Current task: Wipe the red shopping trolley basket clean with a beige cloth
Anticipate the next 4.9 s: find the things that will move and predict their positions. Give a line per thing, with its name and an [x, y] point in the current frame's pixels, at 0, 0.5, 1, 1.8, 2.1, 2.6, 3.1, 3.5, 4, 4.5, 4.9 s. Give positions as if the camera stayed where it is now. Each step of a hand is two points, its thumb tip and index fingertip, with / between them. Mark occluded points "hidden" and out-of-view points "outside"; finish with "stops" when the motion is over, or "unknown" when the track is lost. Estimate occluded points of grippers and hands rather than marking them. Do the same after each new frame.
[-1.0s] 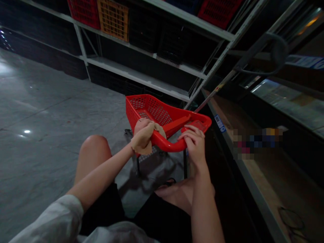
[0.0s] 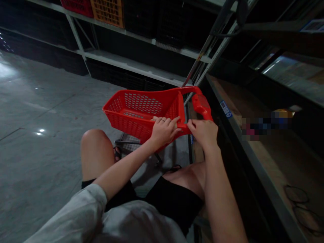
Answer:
red shopping trolley: [154, 113] [160, 114] [174, 115] [182, 114] [181, 116] [180, 115] [178, 113] stops
beige cloth: hidden hidden [164, 134] [172, 124] [211, 126] [181, 129] [185, 134] [188, 123] [181, 126] [155, 134] [152, 142]
left hand: [176, 127]/[175, 117] [131, 115]/[129, 112] [163, 128]/[163, 125] [172, 113]/[174, 117] [168, 120]/[168, 119] [161, 125]/[157, 130] [162, 123]/[153, 129] [161, 123]/[152, 128] [161, 124]/[152, 129] stops
right hand: [191, 121]/[192, 126] [194, 118]/[192, 122] [182, 121]/[183, 123] [167, 131]/[175, 123] [208, 127]/[214, 126] [178, 131]/[180, 128] [183, 135]/[186, 132] [185, 126]/[188, 122] [179, 128]/[180, 124] [154, 134]/[153, 131] [154, 142]/[152, 139]

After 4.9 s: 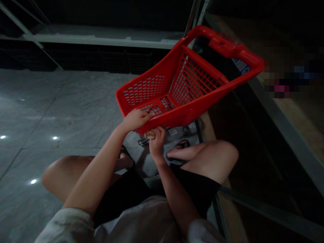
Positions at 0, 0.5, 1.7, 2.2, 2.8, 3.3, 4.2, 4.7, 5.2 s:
red shopping trolley: [173, 90] [175, 95] [173, 94] [171, 90] [157, 92] [155, 96] [153, 99] [160, 97] [163, 99]
beige cloth: [150, 134] [161, 133] [174, 127] [188, 115] [186, 107] [214, 88] [167, 137] [167, 131] [195, 112]
left hand: [153, 115]/[142, 124] [150, 118]/[137, 125] [151, 116]/[140, 125] [177, 107]/[172, 110] [157, 110]/[154, 112] [154, 112]/[151, 114] [155, 117]/[153, 120] [169, 115]/[166, 120] [136, 127]/[130, 131]
right hand: [153, 134]/[150, 132] [158, 134]/[154, 135] [173, 132]/[168, 130] [184, 121]/[180, 119] [178, 115]/[175, 116] [209, 98]/[204, 97] [170, 135]/[171, 133] [164, 132]/[164, 126] [197, 111]/[203, 106]

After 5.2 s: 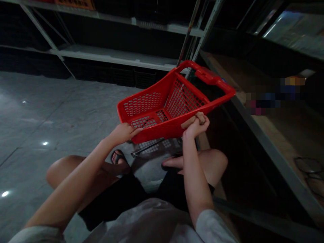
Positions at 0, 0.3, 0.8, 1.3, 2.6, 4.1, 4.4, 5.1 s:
red shopping trolley: [167, 108] [166, 106] [161, 103] [157, 101] [137, 100] [127, 103] stops
beige cloth: [192, 121] [153, 130] [173, 115] [174, 112] [164, 132] hidden [170, 131] [165, 133]
left hand: [143, 129]/[136, 133] [142, 126]/[133, 132] [149, 128]/[143, 134] [138, 131]/[134, 130] [150, 129]/[139, 134] [156, 141]/[148, 143] [157, 139]/[149, 142] [141, 120]/[132, 124]
right hand: [194, 120]/[199, 117] [151, 132]/[151, 129] [174, 120]/[173, 115] [175, 118]/[173, 113] [158, 139]/[159, 135] unknown

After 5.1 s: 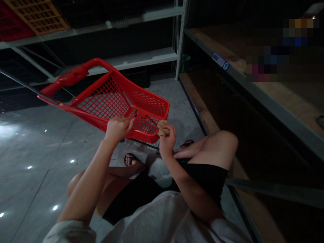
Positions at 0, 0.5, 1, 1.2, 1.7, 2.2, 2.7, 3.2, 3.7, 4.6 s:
red shopping trolley: [117, 107] [120, 108] [129, 109] [130, 109] [129, 109] stops
beige cloth: [163, 128] [174, 128] [183, 117] [181, 122] [176, 112] [165, 105] [168, 117] [158, 130] [132, 115] [170, 99]
left hand: [135, 121]/[129, 127] [137, 115]/[133, 122] [162, 115]/[158, 117] [163, 115]/[158, 116] [144, 110]/[140, 112] [134, 112]/[127, 119] [135, 112]/[128, 120] [135, 113]/[131, 118] unknown
right hand: [162, 135]/[162, 131] [166, 135]/[165, 131] [179, 122]/[180, 117] [176, 129]/[177, 124] [176, 120]/[177, 113] [165, 116]/[161, 111] [169, 121]/[168, 114] [159, 132]/[156, 127] [126, 120]/[121, 118] [169, 108]/[161, 101]

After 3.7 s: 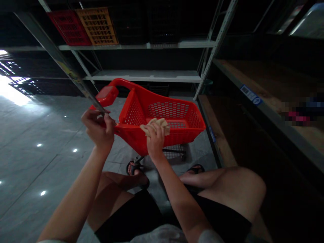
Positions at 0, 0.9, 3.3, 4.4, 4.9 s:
red shopping trolley: [154, 120] [154, 120] [158, 114] [150, 112] [152, 114]
beige cloth: [156, 126] [194, 119] hidden [179, 126] [200, 111]
right hand: [149, 130]/[145, 127] [191, 128]/[185, 119] unknown

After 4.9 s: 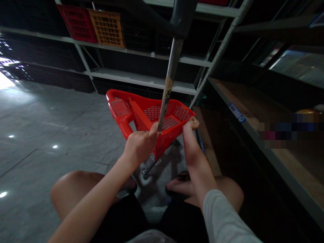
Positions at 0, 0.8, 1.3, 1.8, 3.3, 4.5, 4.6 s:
red shopping trolley: [152, 118] [153, 121] [153, 122] [155, 122] [158, 122] [169, 121] [169, 122]
beige cloth: [194, 122] [167, 143] [170, 141] [168, 140] [172, 123] [191, 116] [192, 112]
left hand: [155, 133]/[154, 125] [157, 132]/[154, 123] [158, 133]/[155, 123] [157, 131]/[154, 122] [162, 127]/[162, 130] [162, 109]/[157, 112] [165, 109]/[159, 113]
right hand: [191, 119]/[192, 117] [161, 148]/[162, 143] [164, 149]/[165, 145] [163, 147]/[168, 140] [182, 121]/[180, 122] [180, 121]/[176, 112] [179, 120]/[174, 111]

